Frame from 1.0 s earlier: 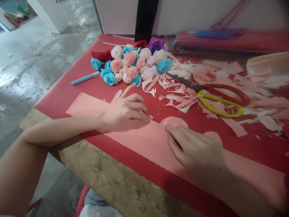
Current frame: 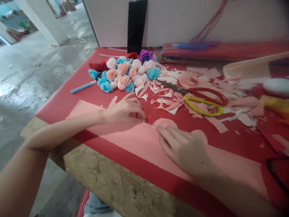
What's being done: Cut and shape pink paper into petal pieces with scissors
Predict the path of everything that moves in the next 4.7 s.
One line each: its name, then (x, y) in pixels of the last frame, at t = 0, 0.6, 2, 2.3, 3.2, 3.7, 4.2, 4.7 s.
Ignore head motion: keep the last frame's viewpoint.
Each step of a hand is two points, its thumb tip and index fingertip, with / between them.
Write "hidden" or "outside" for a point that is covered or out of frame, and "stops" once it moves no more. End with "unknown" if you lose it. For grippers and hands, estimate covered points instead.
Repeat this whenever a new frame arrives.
small pink paper petal: (144, 121) (143, 120) (159, 106) (187, 111) (191, 118) (194, 123) (196, 119) (193, 117)
thin wooden stick: (153, 127) (154, 127) (173, 143) hidden hidden (229, 100) (230, 100) (233, 100)
left hand: (142, 120)/(143, 121) (142, 118)/(144, 120) (160, 105)/(158, 103) (187, 112)/(181, 104) (196, 119)/(187, 112) (193, 127)/(188, 123) (194, 120)/(185, 120) (198, 124)/(190, 125)
right hand: (164, 132)/(160, 130) (166, 131)/(161, 133) (179, 124)/(177, 126) (189, 117)/(190, 116) (196, 118)/(194, 122) (195, 122)/(196, 127) (190, 122)/(192, 121) (197, 122)/(194, 127)

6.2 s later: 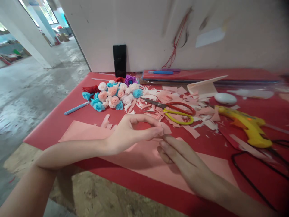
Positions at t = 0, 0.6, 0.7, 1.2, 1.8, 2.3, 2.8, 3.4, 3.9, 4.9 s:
small pink paper petal: (165, 128) (164, 130) (163, 130) (160, 129) (163, 127) (162, 129) (161, 134) (162, 135) (166, 136) (166, 139)
left hand: (165, 130)/(164, 132) (163, 133)/(161, 134) (163, 133)/(161, 135) (164, 130)/(157, 133) (155, 116)/(158, 125) (161, 133)/(162, 133) (162, 135)/(157, 135) (163, 137)/(157, 138) (161, 135)/(157, 139) (161, 130)/(159, 135)
right hand: (164, 140)/(148, 144) (162, 139)/(159, 153) (162, 139)/(157, 151) (163, 138)/(152, 139) (167, 133)/(160, 140) (167, 136)/(167, 147) (163, 139)/(162, 139) (163, 138)/(161, 140) (164, 139)/(166, 145) (169, 139)/(164, 142)

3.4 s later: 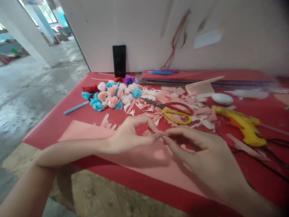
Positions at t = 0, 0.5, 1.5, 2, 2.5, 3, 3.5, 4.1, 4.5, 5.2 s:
small pink paper petal: (161, 134) (164, 134) (165, 138) (161, 138) (161, 138) (163, 140) (162, 138) (161, 136) (162, 135) (161, 133)
left hand: (161, 135)/(155, 137) (159, 134)/(156, 137) (160, 129)/(158, 134) (160, 135)/(160, 136) (160, 137)/(159, 140) (163, 140)/(156, 144) (162, 138)/(154, 142) (161, 136)/(157, 140) (158, 135)/(157, 139) (161, 137)/(161, 137)
right hand: (162, 137)/(159, 139) (163, 137)/(164, 143) (167, 138)/(162, 141) (168, 139)/(160, 140) (168, 138)/(161, 139) (172, 140)/(163, 143) (166, 139)/(159, 140) (163, 137)/(159, 142) (168, 137)/(163, 141) (167, 136)/(162, 141)

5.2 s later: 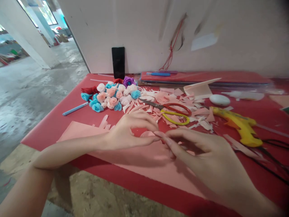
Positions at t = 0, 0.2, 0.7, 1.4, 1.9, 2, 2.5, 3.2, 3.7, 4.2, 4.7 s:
small pink paper petal: (159, 134) (160, 136) (160, 141) (161, 141) (162, 137) (161, 137) (159, 140) stops
left hand: (159, 137)/(159, 138) (160, 139)/(159, 140) (160, 141)/(152, 145) (162, 142)/(155, 146) (159, 136)/(162, 140) (158, 137)/(161, 140) (158, 140)/(156, 143) (158, 139)/(155, 145) (157, 140)/(153, 145) (156, 140)/(153, 146) (158, 138)/(150, 143)
right hand: (165, 137)/(159, 142) (162, 139)/(156, 141) (167, 141)/(162, 144) (170, 142)/(163, 149) (167, 139)/(162, 140) (167, 139)/(161, 140) (169, 141)/(165, 149) (167, 142)/(160, 147) (168, 141)/(167, 155) (168, 141)/(165, 155) (166, 144)/(164, 153)

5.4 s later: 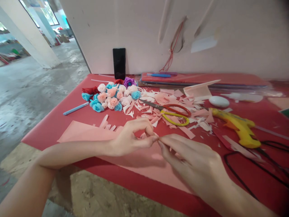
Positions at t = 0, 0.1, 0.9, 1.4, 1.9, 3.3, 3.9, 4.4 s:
small pink paper petal: (158, 139) (159, 139) (162, 139) (161, 139) (160, 139) (161, 144) (158, 140) (142, 126)
left hand: (159, 137)/(149, 143) (159, 136)/(150, 143) (161, 139)/(163, 141) (158, 138)/(157, 143) (158, 135)/(153, 137) (160, 142)/(159, 146) (153, 139)/(153, 142) (140, 126)/(142, 130)
right hand: (166, 142)/(162, 150) (167, 142)/(163, 150) (172, 139)/(166, 150) (166, 142)/(161, 143) (171, 140)/(166, 148) (160, 151)/(158, 151) (166, 142)/(162, 151) (149, 152)/(153, 159)

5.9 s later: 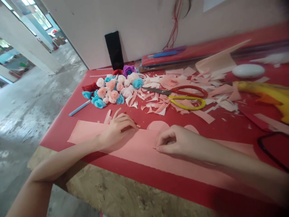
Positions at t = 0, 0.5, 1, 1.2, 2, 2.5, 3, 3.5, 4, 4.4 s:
thin wooden stick: (155, 148) (155, 149) (155, 149) (155, 149) (172, 143) (196, 135) (191, 137) (187, 139) (184, 141) (181, 143)
small pink paper petal: hidden (135, 125) (134, 125) (134, 125) (171, 112) (172, 114) (171, 113) (173, 118) (169, 118) (170, 116)
left hand: (137, 128)/(136, 130) (131, 122)/(132, 121) (132, 122)/(132, 124) (131, 122)/(132, 124) (170, 109)/(167, 103) (166, 113)/(167, 105) (169, 113)/(160, 110) (173, 121)/(170, 120) (168, 116)/(167, 120) (168, 112)/(165, 115)
right hand: (159, 149)/(164, 155) (158, 150)/(163, 155) (159, 150)/(164, 155) (157, 149)/(163, 154) (175, 122)/(173, 123) (183, 118)/(183, 122) (180, 119)/(177, 124) (183, 122)/(182, 131) (180, 123)/(178, 131) (170, 126)/(169, 128)

